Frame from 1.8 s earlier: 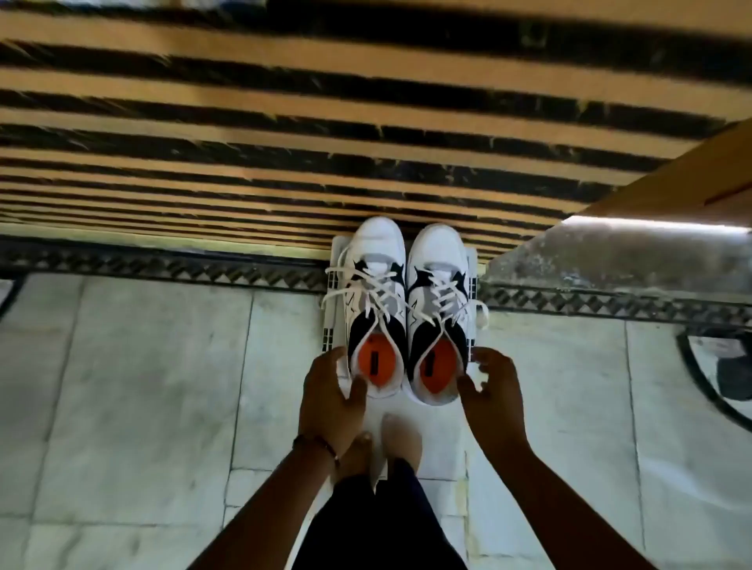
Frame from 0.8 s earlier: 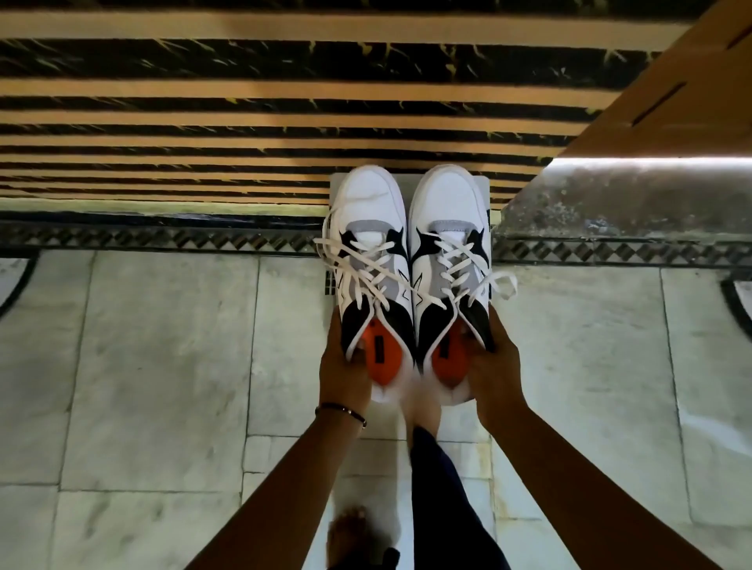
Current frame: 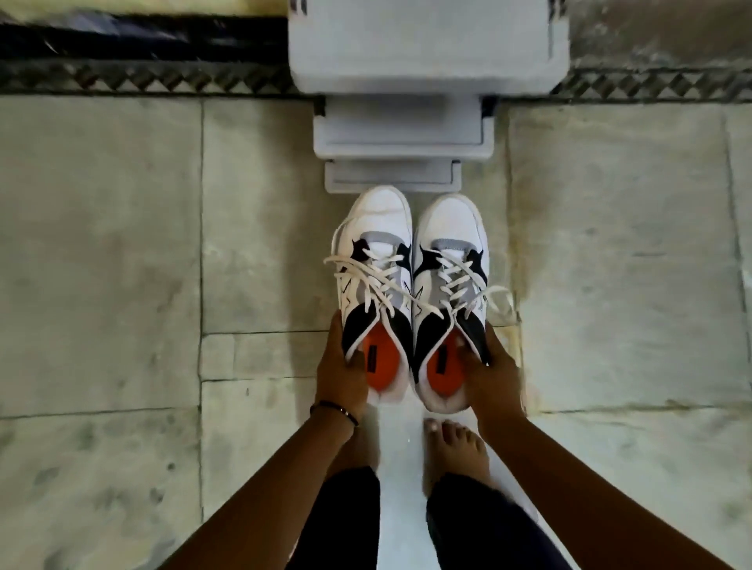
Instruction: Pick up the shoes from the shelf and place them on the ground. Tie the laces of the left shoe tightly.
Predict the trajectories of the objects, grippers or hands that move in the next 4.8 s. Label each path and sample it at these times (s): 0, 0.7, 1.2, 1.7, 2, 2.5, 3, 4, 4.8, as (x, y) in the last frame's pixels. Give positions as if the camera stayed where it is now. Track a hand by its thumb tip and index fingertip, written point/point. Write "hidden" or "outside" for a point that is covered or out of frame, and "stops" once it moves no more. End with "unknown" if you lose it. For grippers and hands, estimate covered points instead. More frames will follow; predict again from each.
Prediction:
white and black sneaker, right foot: (450, 302) (426, 286) (430, 300) stops
left hand: (357, 348)/(346, 306) (374, 306)/(372, 278) (382, 288)/(375, 266) (381, 306)/(376, 262) (384, 289)/(385, 266) (378, 248)/(392, 249) (382, 246)/(392, 238) (393, 276)/(385, 273) (368, 255)/(398, 238)
right hand: (457, 338)/(463, 316) (432, 294)/(443, 267) (395, 275)/(401, 273) (463, 218)/(481, 204) (401, 268)/(417, 264) (385, 272)/(384, 274) (388, 250)/(385, 252) (396, 266)/(390, 261) (388, 248)/(388, 246)

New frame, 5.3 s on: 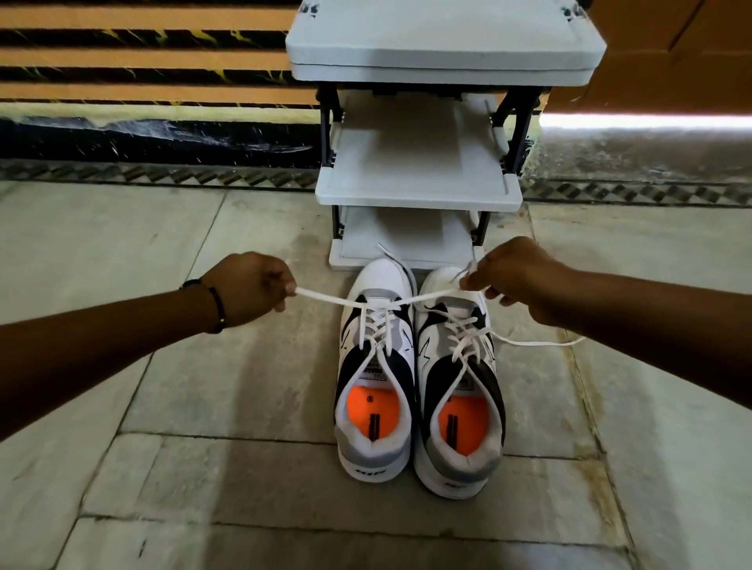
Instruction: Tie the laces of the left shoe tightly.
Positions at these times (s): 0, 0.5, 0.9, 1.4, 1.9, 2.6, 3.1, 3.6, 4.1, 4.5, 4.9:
left hand: (290, 280)/(295, 291) (364, 321)/(374, 313) (364, 305)/(371, 314) (318, 334)/(339, 345) (290, 325)/(322, 334) (333, 284)/(349, 299) (358, 316)/(367, 299) (370, 324)/(371, 311) (377, 323)/(368, 324) (384, 308)/(377, 315) (376, 295)/(374, 305)
right hand: (458, 283)/(466, 283) (389, 329)/(389, 321) (403, 309)/(404, 314) (454, 368)/(430, 353) (451, 366)/(430, 360) (390, 280)/(382, 299) (382, 319)/(361, 305) (375, 316)/(373, 310) (378, 333)/(360, 306) (378, 322)/(388, 319) (383, 319)/(374, 318)

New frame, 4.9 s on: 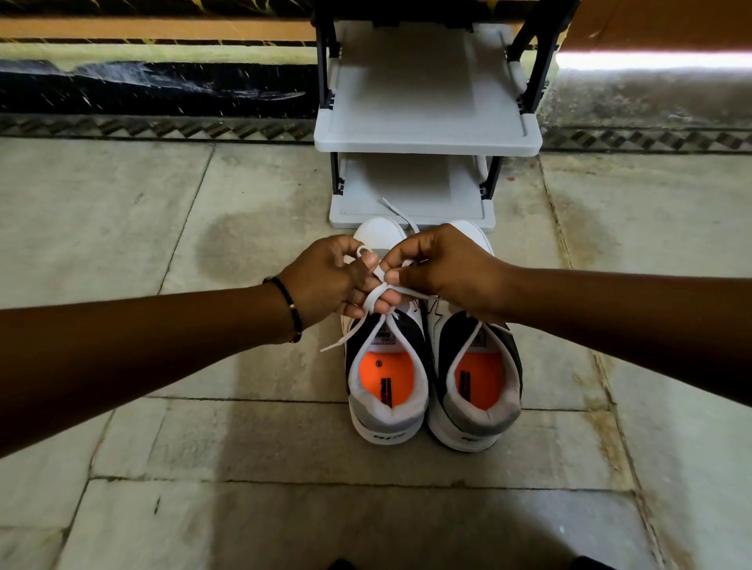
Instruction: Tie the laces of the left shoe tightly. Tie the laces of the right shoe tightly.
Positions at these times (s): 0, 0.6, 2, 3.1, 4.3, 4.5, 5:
left hand: (383, 250)/(380, 260) (387, 275)/(388, 267) (372, 275)/(370, 285) (331, 267)/(328, 274) (479, 297)/(476, 287) (484, 290)/(495, 275) (498, 306)/(513, 318)
right hand: (390, 275)/(381, 274) (388, 275)/(378, 277) (378, 272)/(393, 267) (417, 315)/(431, 316) (492, 308)/(484, 306) (488, 291)/(476, 284) (484, 266)/(483, 285)

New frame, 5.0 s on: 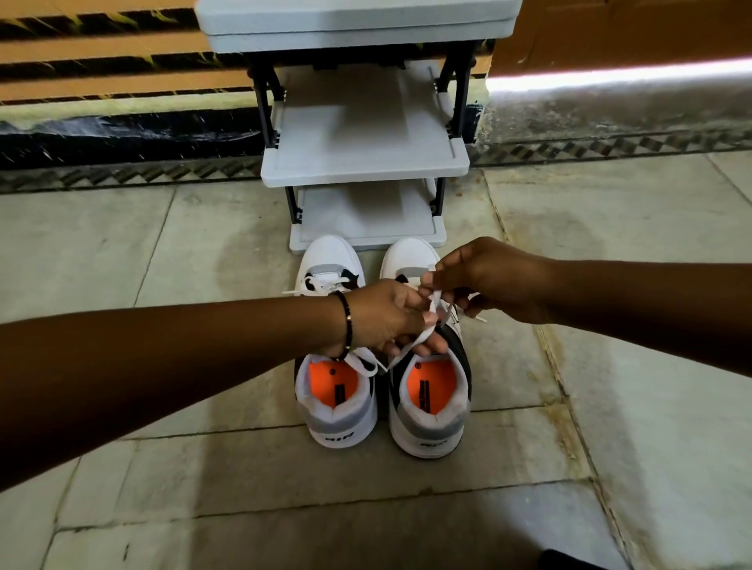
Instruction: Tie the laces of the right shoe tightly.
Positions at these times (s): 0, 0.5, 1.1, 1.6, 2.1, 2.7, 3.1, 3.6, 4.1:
left hand: (436, 315)/(449, 324) (412, 292)/(410, 298) (431, 282)/(414, 309) (383, 241)/(393, 246) (333, 276)/(320, 240) (411, 306)/(412, 312) (377, 312)/(385, 324) (370, 310)/(373, 321) (396, 276)/(410, 282)
right hand: (419, 280)/(424, 296) (424, 271)/(424, 278) (416, 268)/(418, 275) (443, 237)/(443, 268) (475, 271)/(503, 284) (444, 306)/(443, 310) (491, 325)/(479, 339) (487, 326)/(475, 338) (434, 279)/(428, 291)

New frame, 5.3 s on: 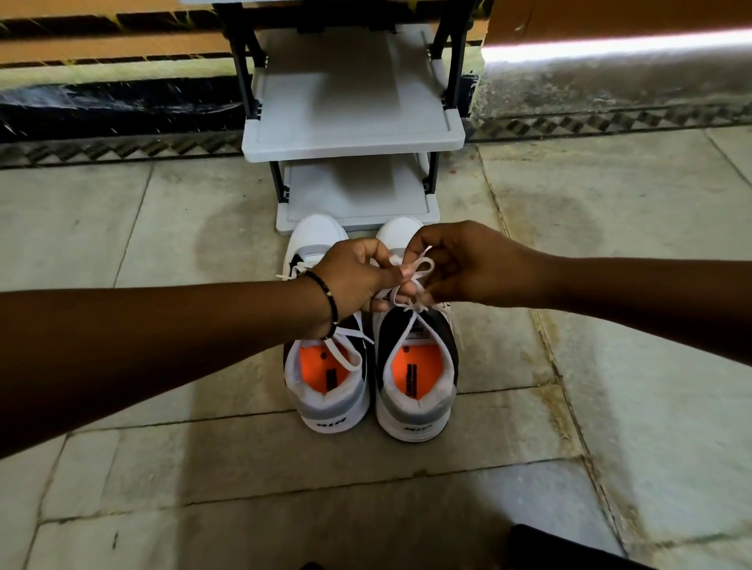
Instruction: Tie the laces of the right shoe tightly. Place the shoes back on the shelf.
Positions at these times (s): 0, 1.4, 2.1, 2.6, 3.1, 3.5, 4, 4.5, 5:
white and black sneaker, left foot: (323, 323) (323, 323) (323, 323) (323, 323) (323, 323) (323, 323) (323, 323) (322, 302) (309, 270)
white and black sneaker, right foot: (414, 329) (414, 329) (414, 329) (414, 329) (413, 331) (416, 325) (414, 323) (399, 305) (399, 285)
left hand: (416, 266)/(401, 265) (422, 292)/(410, 264) (398, 284)/(413, 279) (385, 281)/(390, 280) (367, 288)/(367, 287) (366, 290)/(356, 295) (316, 358)/(282, 295) (333, 339)/(297, 290) (319, 311)/(286, 268)
right hand: (421, 296)/(408, 276) (419, 274)/(415, 279) (425, 286)/(419, 284) (442, 285)/(429, 293) (471, 304)/(461, 317) (470, 308)/(465, 319) (434, 349)/(425, 331) (400, 318)/(412, 291) (415, 293)/(409, 285)

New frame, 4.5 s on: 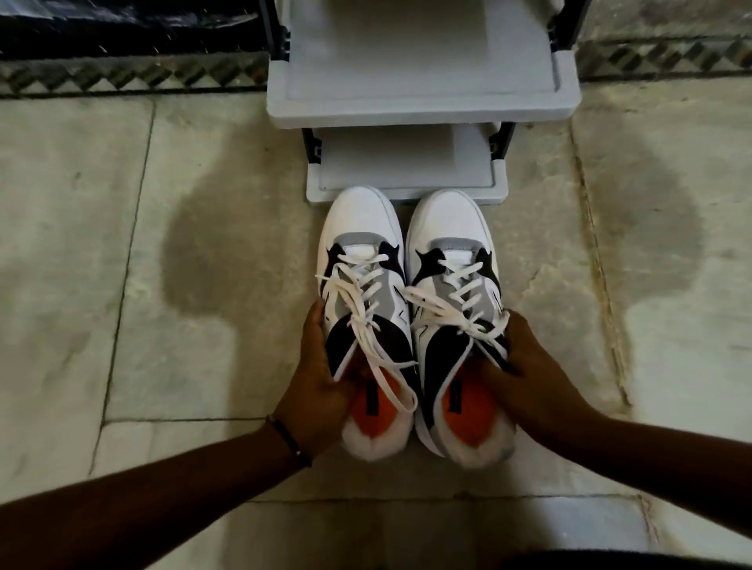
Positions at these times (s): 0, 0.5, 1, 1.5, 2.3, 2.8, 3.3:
white and black sneaker, left foot: (368, 322) (358, 297) hidden hidden hidden hidden hidden
white and black sneaker, right foot: (458, 327) (462, 304) hidden hidden hidden outside outside
left hand: (379, 362)/(335, 292) (366, 339)/(325, 278) unknown
right hand: (459, 344)/(475, 308) (484, 321)/(474, 305) unknown

